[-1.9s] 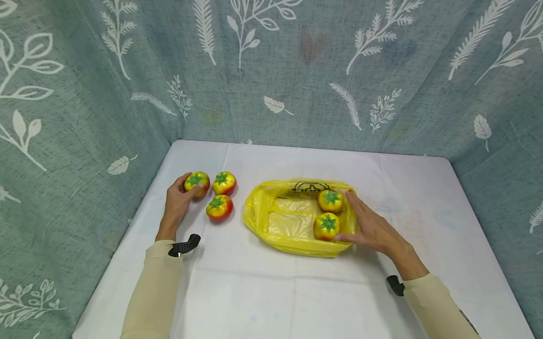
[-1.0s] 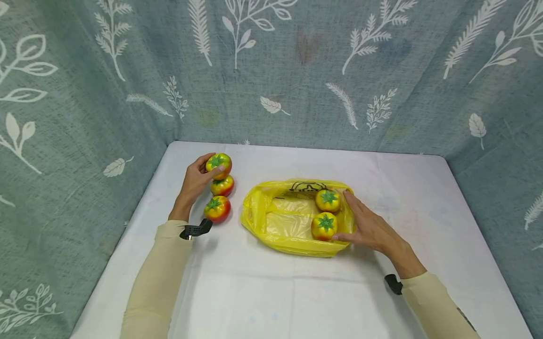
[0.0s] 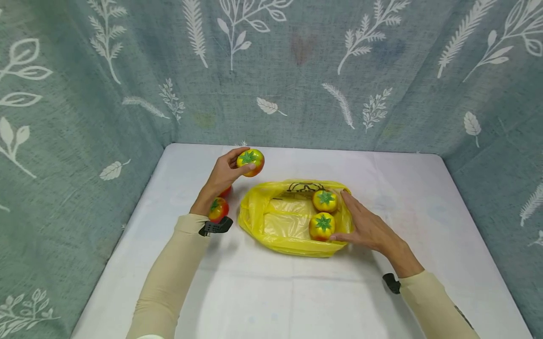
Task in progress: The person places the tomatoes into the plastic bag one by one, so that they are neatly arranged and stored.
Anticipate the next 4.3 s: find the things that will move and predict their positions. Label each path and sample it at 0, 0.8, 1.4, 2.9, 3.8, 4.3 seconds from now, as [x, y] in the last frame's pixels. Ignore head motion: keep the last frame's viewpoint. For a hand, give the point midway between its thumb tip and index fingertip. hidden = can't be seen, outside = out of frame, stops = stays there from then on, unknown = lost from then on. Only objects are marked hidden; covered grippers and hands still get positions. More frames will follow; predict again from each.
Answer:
yellow-red tomato with green top: [250, 162] [273, 167] [283, 173] [297, 194] [299, 199] [299, 201]
left hand: [242, 156] [265, 161] [275, 168] [290, 190] [294, 194] [293, 196]

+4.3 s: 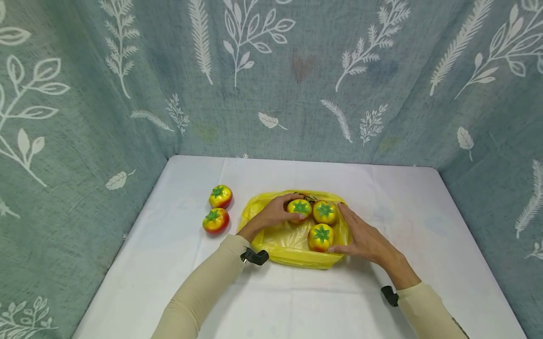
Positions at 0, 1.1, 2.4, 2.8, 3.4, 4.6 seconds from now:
left hand: [293, 206] [294, 206] [264, 193] [226, 179] [205, 184] [211, 192]

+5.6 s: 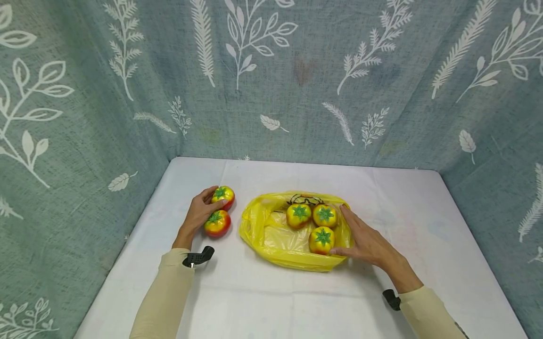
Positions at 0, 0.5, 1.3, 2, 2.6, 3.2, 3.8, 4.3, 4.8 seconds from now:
yellow-red tomato with green top: [223, 198] [220, 196] [231, 189] [258, 198] [276, 208] [288, 220] [296, 232] [297, 238] [297, 240]
left hand: [213, 193] [209, 189] [221, 184] [249, 193] [267, 203] [279, 216] [288, 229] [290, 235] [290, 237]

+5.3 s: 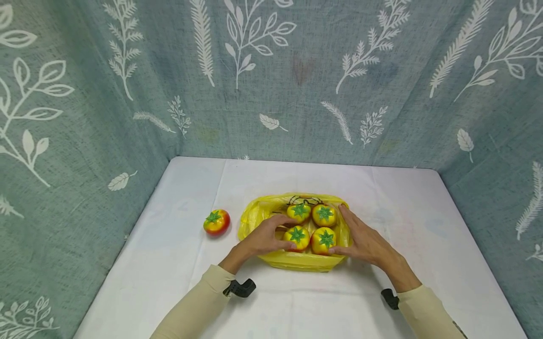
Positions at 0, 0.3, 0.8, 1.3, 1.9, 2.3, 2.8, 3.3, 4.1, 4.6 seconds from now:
left hand: [287, 233] [281, 223] [249, 202] [204, 199] [200, 214] [205, 216] [209, 218] [209, 218] [210, 213] [211, 210]

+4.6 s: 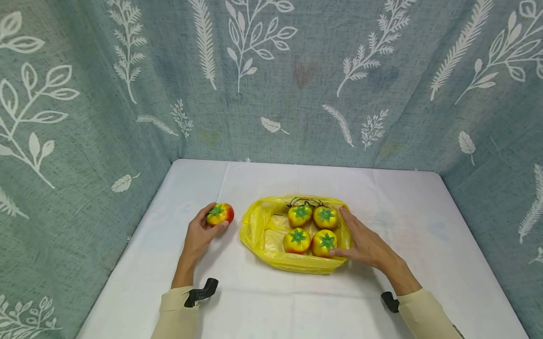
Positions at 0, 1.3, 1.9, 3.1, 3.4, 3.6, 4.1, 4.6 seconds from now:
yellow-red tomato with green top: [221, 216] [235, 207] [243, 205] [262, 206] [267, 207] [270, 209] [274, 210] [278, 215]
left hand: [212, 212] [226, 204] [235, 201] [255, 202] [260, 204] [262, 205] [268, 208] [271, 213]

